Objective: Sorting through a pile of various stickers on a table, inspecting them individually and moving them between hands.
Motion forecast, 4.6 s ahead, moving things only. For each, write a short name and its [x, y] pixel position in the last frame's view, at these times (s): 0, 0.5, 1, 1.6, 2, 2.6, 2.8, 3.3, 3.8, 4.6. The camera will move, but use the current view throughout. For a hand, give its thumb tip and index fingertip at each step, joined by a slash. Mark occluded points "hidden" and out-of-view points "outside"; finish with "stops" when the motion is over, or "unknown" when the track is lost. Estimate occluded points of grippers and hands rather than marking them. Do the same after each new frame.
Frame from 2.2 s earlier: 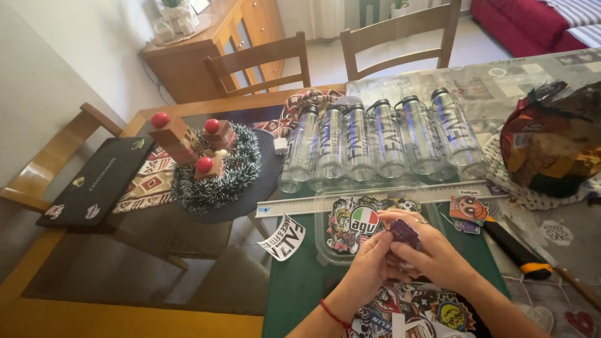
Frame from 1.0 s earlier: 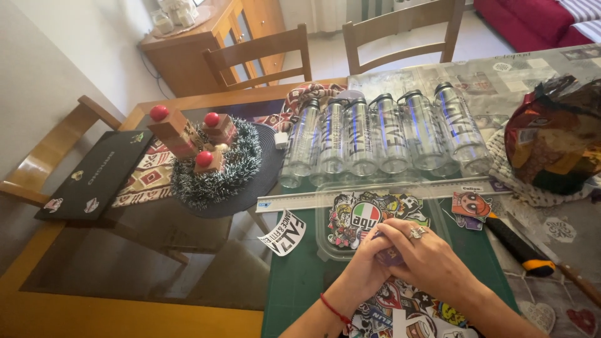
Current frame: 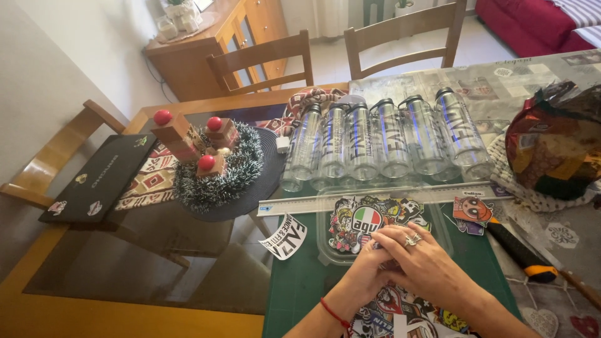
stack of purple stickers: [385, 259] [384, 259] [384, 254] [385, 252] [384, 248] [402, 249] [402, 250] [400, 250] [396, 251] [396, 253]
right hand: [382, 271]/[373, 236] [380, 273]/[372, 233] [382, 274]/[376, 244] [385, 270]/[379, 240] [388, 265]/[381, 239] [408, 255]/[409, 217] [410, 252]/[401, 230] [416, 242]/[400, 230] [429, 233]/[412, 222] [416, 245]/[405, 239]

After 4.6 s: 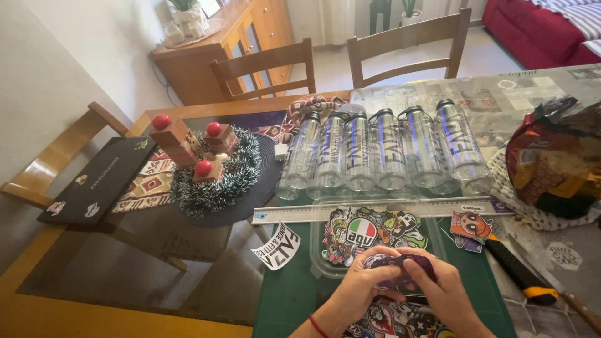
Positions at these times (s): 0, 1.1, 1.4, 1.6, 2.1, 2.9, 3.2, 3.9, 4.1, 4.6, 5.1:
small bunch of dark purple stickers: [420, 269] [416, 271] [417, 273] [417, 272] [435, 260] [417, 263] [417, 268] [434, 261] [418, 269] [423, 264] [437, 258]
left hand: [401, 270]/[398, 258] [402, 271]/[402, 259] [401, 271]/[402, 261] [400, 268]/[400, 260] [393, 258]/[393, 254] [397, 267]/[405, 259] [405, 271]/[408, 263] [398, 268]/[396, 259] [405, 270]/[402, 265] [396, 267]/[400, 259] [399, 262]/[403, 256]
right hand: [408, 262]/[397, 255] [408, 260]/[392, 256] [407, 263]/[395, 255] [405, 264]/[393, 256] [430, 249]/[416, 235] [403, 266]/[397, 249] [402, 268]/[393, 255] [420, 253]/[410, 240] [401, 270]/[397, 249] [418, 255]/[405, 250] [437, 245]/[420, 237]

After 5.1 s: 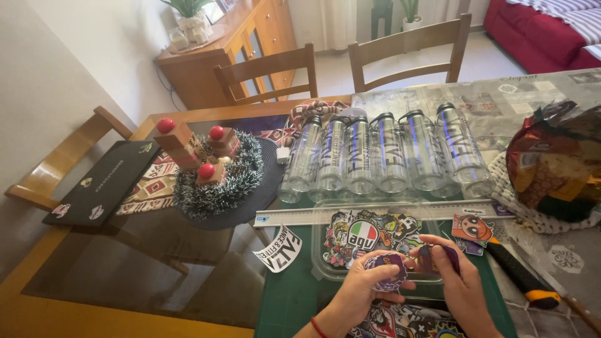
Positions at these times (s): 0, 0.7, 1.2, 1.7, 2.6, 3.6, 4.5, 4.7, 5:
stack of purple stickers: [386, 270] [393, 279] [389, 274] [386, 272] [388, 276] [379, 246] [383, 258] [382, 262] [381, 263]
small bunch of dark purple stickers: [438, 260] [423, 266] [417, 256] [431, 255] [417, 266] [412, 232] [419, 248] [410, 255] [426, 258]
left hand: [400, 264]/[404, 257] [408, 277]/[416, 269] [406, 271]/[410, 262] [401, 268]/[405, 259] [407, 274]/[404, 264] [394, 246]/[390, 236] [397, 257]/[397, 246] [397, 260]/[397, 249] [390, 262]/[401, 248]
right hand: [437, 247]/[420, 239] [417, 256]/[393, 258] [419, 255]/[405, 248] [432, 248]/[416, 242] [408, 261]/[393, 254] [397, 238]/[390, 221] [407, 247]/[400, 235] [399, 255]/[390, 245] [420, 252]/[408, 243]

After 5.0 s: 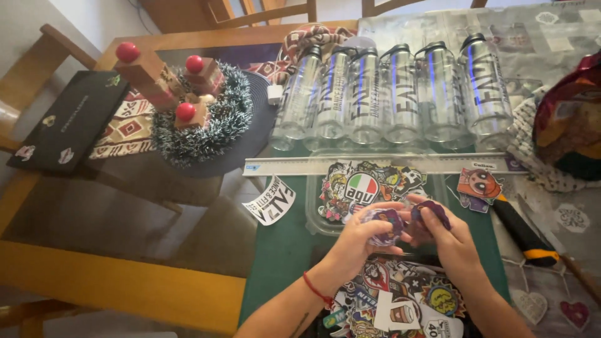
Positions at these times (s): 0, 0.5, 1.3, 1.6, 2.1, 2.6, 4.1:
small bunch of dark purple stickers: [430, 216] [427, 220] [422, 222] [419, 224] [415, 224] [423, 224] [425, 217]
left hand: [393, 226]/[405, 208] [396, 226]/[394, 213] [395, 232]/[400, 217] [394, 231]/[392, 221] [390, 233]/[395, 222] [392, 229]/[387, 218] [394, 237]/[397, 218]
right hand: [424, 210]/[410, 199] [414, 217]/[405, 205] [415, 213]/[402, 204] [405, 223]/[399, 204] [404, 226]/[399, 208] [416, 218]/[402, 204] [417, 218]/[411, 209]

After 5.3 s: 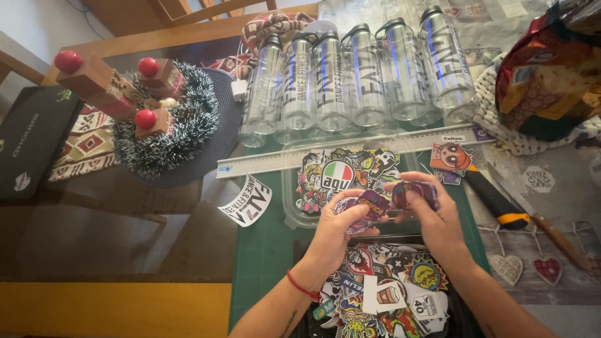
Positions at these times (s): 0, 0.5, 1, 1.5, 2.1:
small bunch of dark purple stickers: [414, 196] [398, 207] [403, 202] [405, 207] [394, 204]
left hand: [368, 207]/[363, 195] [377, 212]/[375, 202] [371, 214]/[379, 202] [377, 213]/[380, 202] [377, 216]/[377, 201]
right hand: [408, 192]/[401, 179] [383, 214]/[382, 186] [395, 199]/[381, 189] [390, 205]/[383, 191] [384, 208]/[379, 193]

